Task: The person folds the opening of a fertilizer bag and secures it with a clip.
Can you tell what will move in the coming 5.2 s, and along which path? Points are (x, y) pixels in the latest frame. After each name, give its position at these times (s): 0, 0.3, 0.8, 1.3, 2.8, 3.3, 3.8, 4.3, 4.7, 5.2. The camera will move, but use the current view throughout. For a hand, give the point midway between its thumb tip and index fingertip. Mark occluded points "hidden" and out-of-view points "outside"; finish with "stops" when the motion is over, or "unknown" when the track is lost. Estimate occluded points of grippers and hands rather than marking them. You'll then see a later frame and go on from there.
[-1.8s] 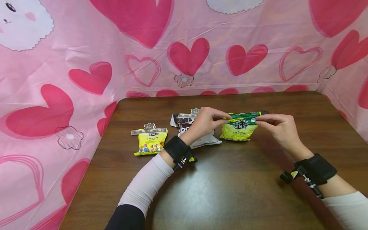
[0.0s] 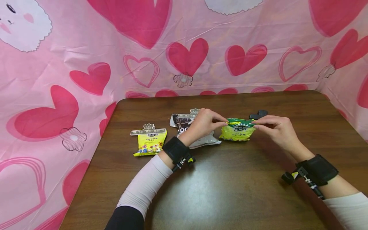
left hand: (227, 124) (226, 124) (226, 124) (226, 123) (234, 128) stops
right hand: (253, 126) (254, 126) (253, 126) (254, 127) (238, 129) (236, 129) (236, 129) (237, 129) (240, 131) (241, 131)

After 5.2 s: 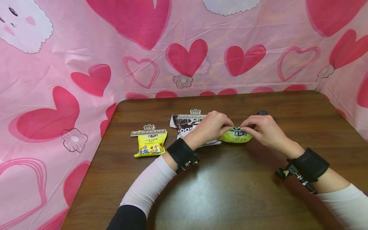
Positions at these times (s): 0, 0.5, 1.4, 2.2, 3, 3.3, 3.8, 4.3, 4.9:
right hand: (240, 131) (240, 131) (247, 131) (249, 131) (253, 132) (254, 132) (254, 132) (259, 126) (262, 115)

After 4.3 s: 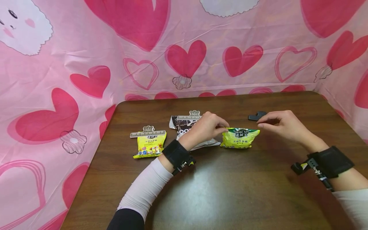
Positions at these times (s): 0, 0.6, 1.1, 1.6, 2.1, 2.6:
right hand: (258, 126) (261, 115) (257, 112) (259, 114) (260, 115) unknown

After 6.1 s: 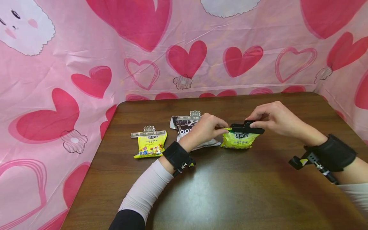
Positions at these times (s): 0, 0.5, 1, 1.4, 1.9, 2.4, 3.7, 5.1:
yellow and green fertilizer bag: (238, 139) (237, 140) (237, 140) (237, 140) (237, 140) (238, 140) (238, 139) (250, 140)
left hand: (228, 131) (227, 132) (227, 132) (227, 132) (227, 131) (227, 130) (226, 131) (237, 129)
right hand: (248, 125) (245, 126) (243, 128) (242, 127) (242, 127) (241, 127) (249, 136) (260, 130)

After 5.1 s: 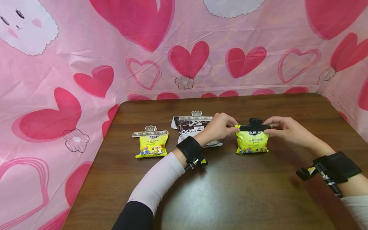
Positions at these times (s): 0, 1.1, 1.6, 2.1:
black bag clip: (255, 127) (248, 123) (247, 124) hidden
left hand: (239, 130) (232, 125) (231, 125) unknown
right hand: (262, 131) (256, 125) (255, 127) unknown

